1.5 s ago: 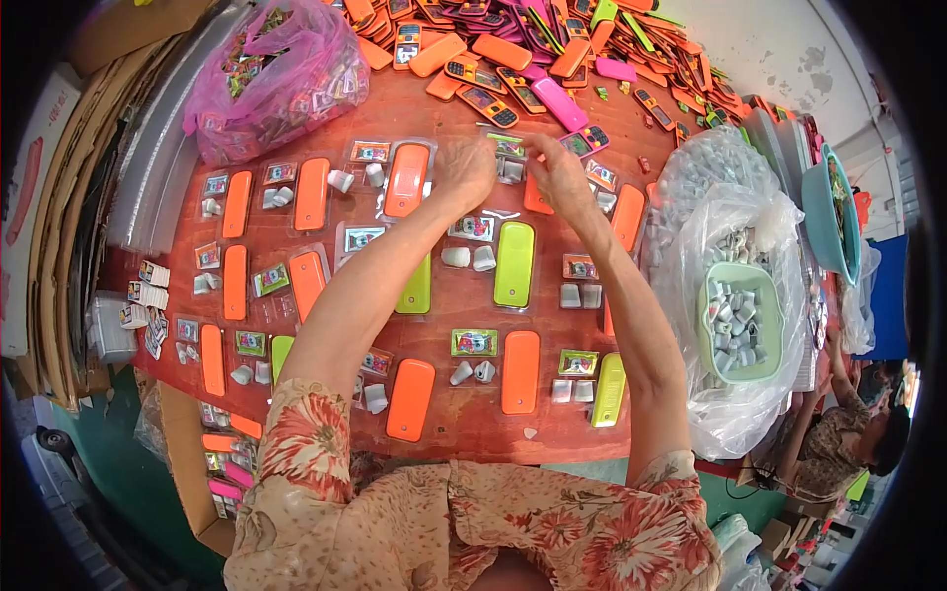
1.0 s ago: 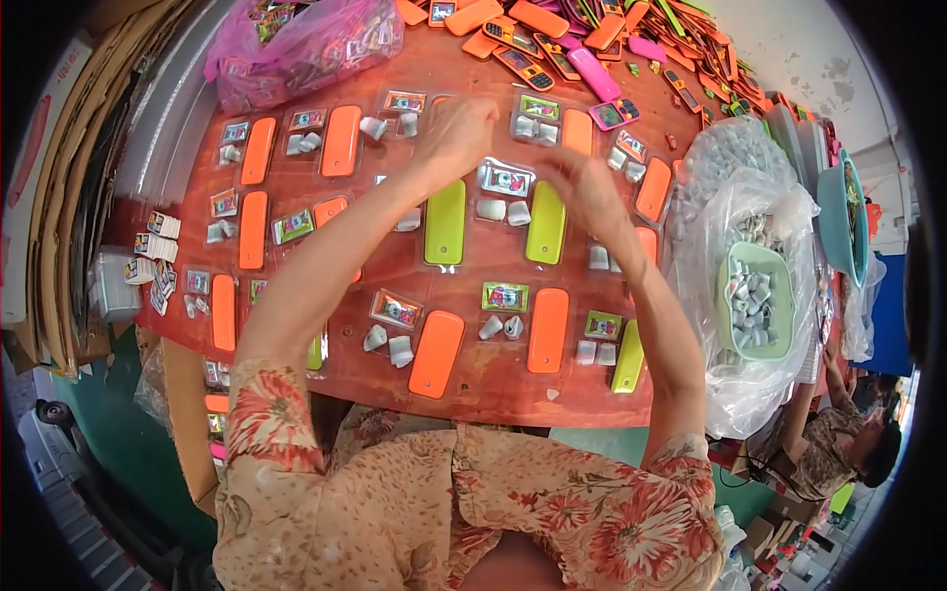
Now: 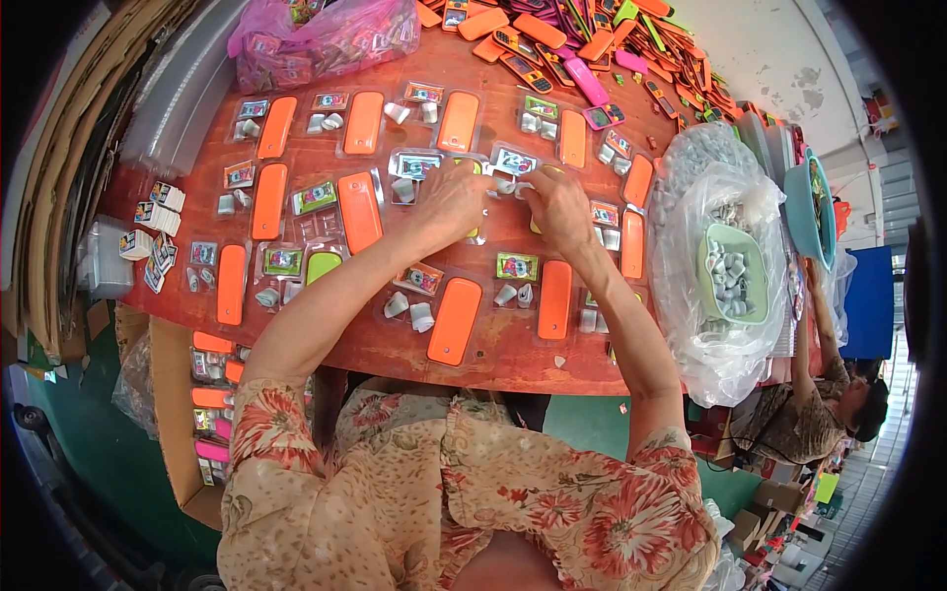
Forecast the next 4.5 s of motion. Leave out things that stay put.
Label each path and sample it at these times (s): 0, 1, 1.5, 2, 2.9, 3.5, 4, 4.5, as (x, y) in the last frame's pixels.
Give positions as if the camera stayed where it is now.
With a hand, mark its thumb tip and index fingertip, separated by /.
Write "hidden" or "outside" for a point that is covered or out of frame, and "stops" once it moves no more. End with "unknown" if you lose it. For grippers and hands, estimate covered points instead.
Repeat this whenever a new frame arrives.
left hand: (485, 200)/(488, 193) (482, 303)/(486, 285) (494, 315)/(497, 295) (491, 315)/(497, 293) (389, 310)/(394, 290) (403, 325)/(403, 307) (401, 323)/(392, 317) (399, 322)/(393, 314)
right hand: (530, 197)/(527, 186) (536, 296)/(526, 271) (538, 292)/(535, 280) (539, 292)/(535, 282) (503, 295)/(507, 285) (436, 323)/(441, 324) (411, 306)/(425, 299) (426, 336)/(409, 313)

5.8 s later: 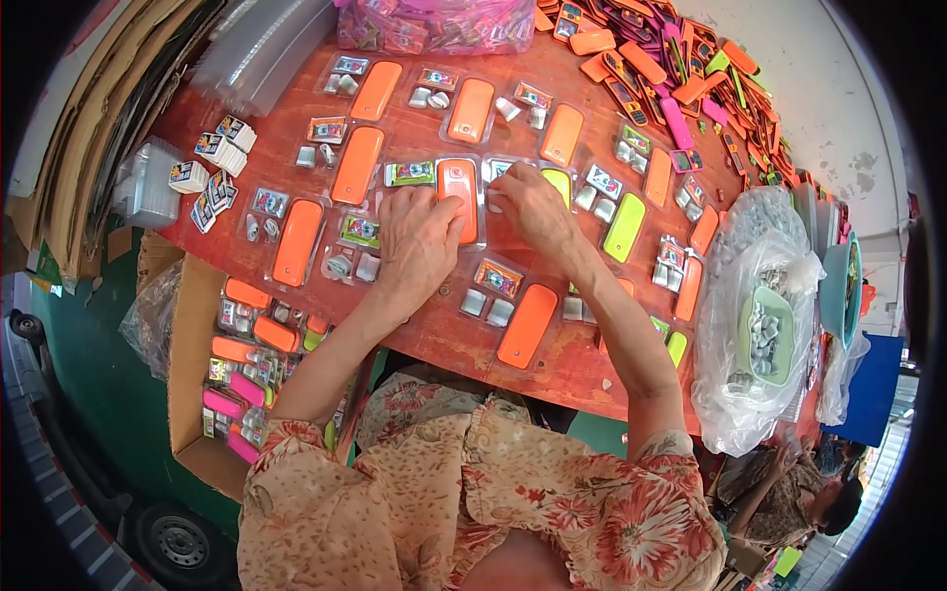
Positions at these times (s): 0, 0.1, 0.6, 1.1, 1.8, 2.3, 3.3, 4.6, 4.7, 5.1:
blister tray with green toy phone and blue card: (539, 188) (534, 188) (536, 209) (531, 203) (532, 216) stops
left hand: (461, 224)/(459, 204) (462, 222)/(461, 203) (478, 213)/(477, 208) (480, 226)/(486, 218) (483, 221)/(491, 208) (470, 155)/(473, 141) (516, 121)/(514, 116) (510, 121)/(512, 112) (499, 120)/(503, 106) (408, 85)/(408, 82)
right hand: (501, 203)/(503, 190) (503, 210)/(503, 197) (514, 239)/(506, 225) (526, 230)/(523, 227) (501, 121)/(501, 101) (515, 106)/(514, 99) (551, 147)/(548, 139) (633, 166)/(631, 159) (629, 169)/(627, 161) (590, 117)/(591, 110)

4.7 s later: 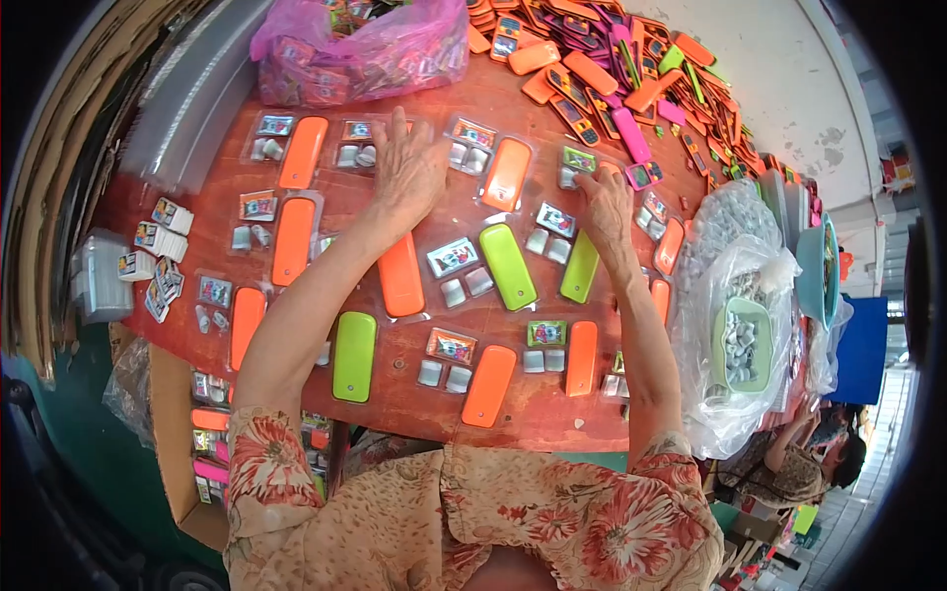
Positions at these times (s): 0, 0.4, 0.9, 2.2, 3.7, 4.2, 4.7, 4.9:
left hand: (442, 161)/(445, 144) (340, 136)/(341, 131) (355, 164)/(362, 157) (262, 155)/(270, 144) (259, 168)/(267, 157) (218, 250)/(220, 236) (224, 321)/(217, 305) (225, 321)/(217, 305)
right hand: (587, 191)/(584, 182) (540, 146)/(541, 136) (389, 162)/(392, 154) (304, 142)/(308, 130) (299, 216)/(298, 207) (276, 216)/(272, 206) (271, 219)/(275, 208) (254, 258)/(259, 246)

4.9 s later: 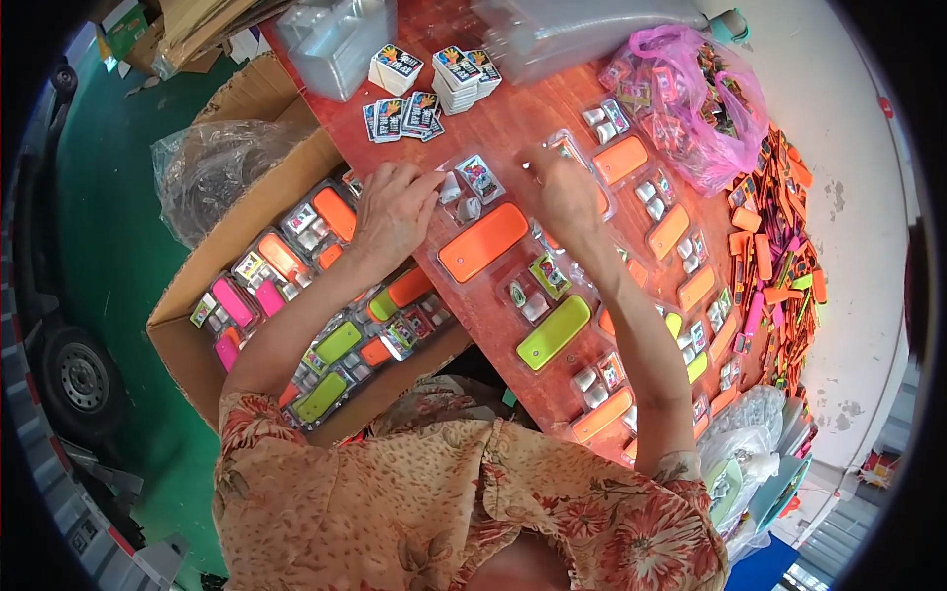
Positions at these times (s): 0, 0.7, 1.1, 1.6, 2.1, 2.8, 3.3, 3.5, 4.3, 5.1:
left hand: (435, 196)/(442, 178) (445, 190)/(448, 159) (442, 189)/(447, 158) (441, 187)/(445, 152) (441, 183)/(442, 143) (436, 180)/(439, 141) (435, 180)/(437, 145) (442, 181)/(444, 149) (455, 180)/(450, 175) (423, 184)/(422, 172)
right hand: (517, 178)/(525, 173) (480, 209)/(481, 194) (484, 204)/(481, 194) (482, 198)/(480, 191) (491, 192)/(486, 182) (460, 200)/(461, 194) (466, 205)/(461, 199) (485, 192)/(478, 183) (525, 280)/(528, 273) (621, 311)/(626, 294)

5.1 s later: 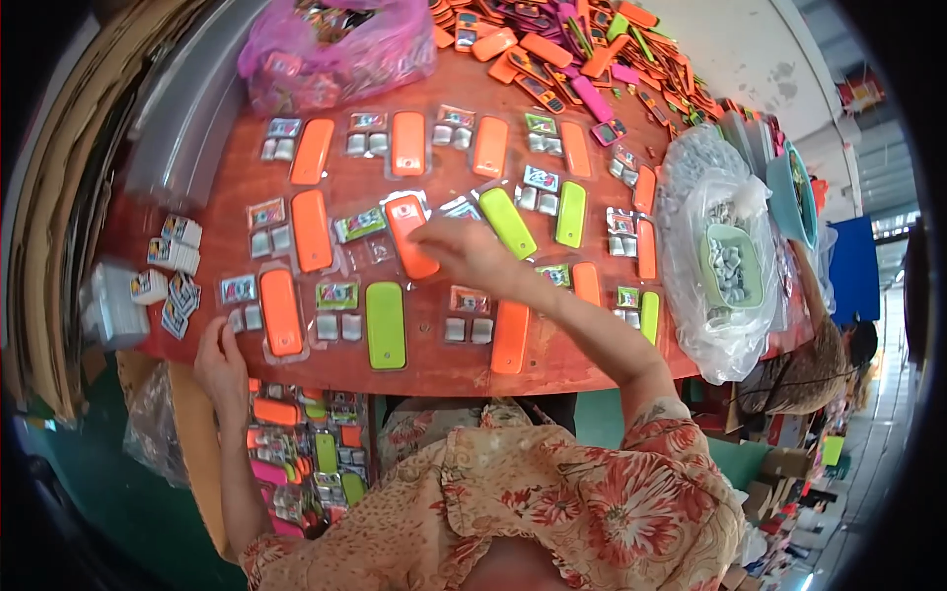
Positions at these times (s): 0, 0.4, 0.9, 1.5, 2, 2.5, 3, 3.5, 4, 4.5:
left hand: (229, 330)/(225, 321) (318, 239)/(323, 217) (516, 158)/(529, 149) (510, 158)/(532, 144) (515, 157)/(529, 150) (522, 154)/(524, 153) (521, 154)/(528, 149) (522, 154)/(527, 150) (521, 158)/(528, 152) (515, 138)/(516, 135)
right hand: (431, 250)/(421, 234) (560, 141)/(555, 132) (549, 154)/(549, 145) (544, 160)/(545, 148) (544, 160)/(545, 149) (547, 159)/(546, 153) (535, 144)/(542, 142) (537, 147)/(543, 142) (536, 145)/(542, 142) (567, 124)/(565, 131)

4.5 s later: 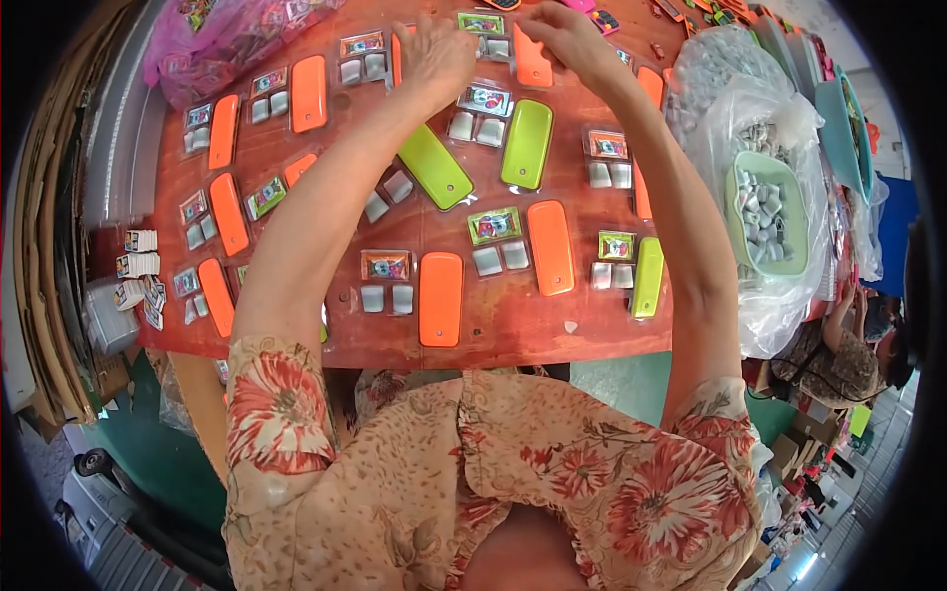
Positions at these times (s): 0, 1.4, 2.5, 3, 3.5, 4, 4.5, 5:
blister tray with green toy phone and green card: (630, 272) (630, 272) (630, 272) (625, 263) (605, 249) (545, 236) (567, 262) (574, 271)
left hand: (460, 54)/(465, 50) (567, 98)/(570, 76) (504, 230)/(518, 205) (472, 286)/(465, 255) (509, 230)/(483, 195) (506, 226)/(495, 188) (534, 228)/(521, 181) (551, 224)/(538, 173)
right hand: (520, 26)/(524, 35) (618, 84)/(618, 85) (653, 248)/(666, 229) (663, 255)/(661, 255) (650, 229)/(647, 230) (594, 200)/(593, 189) (617, 231)/(603, 231) (620, 243)/(608, 240)

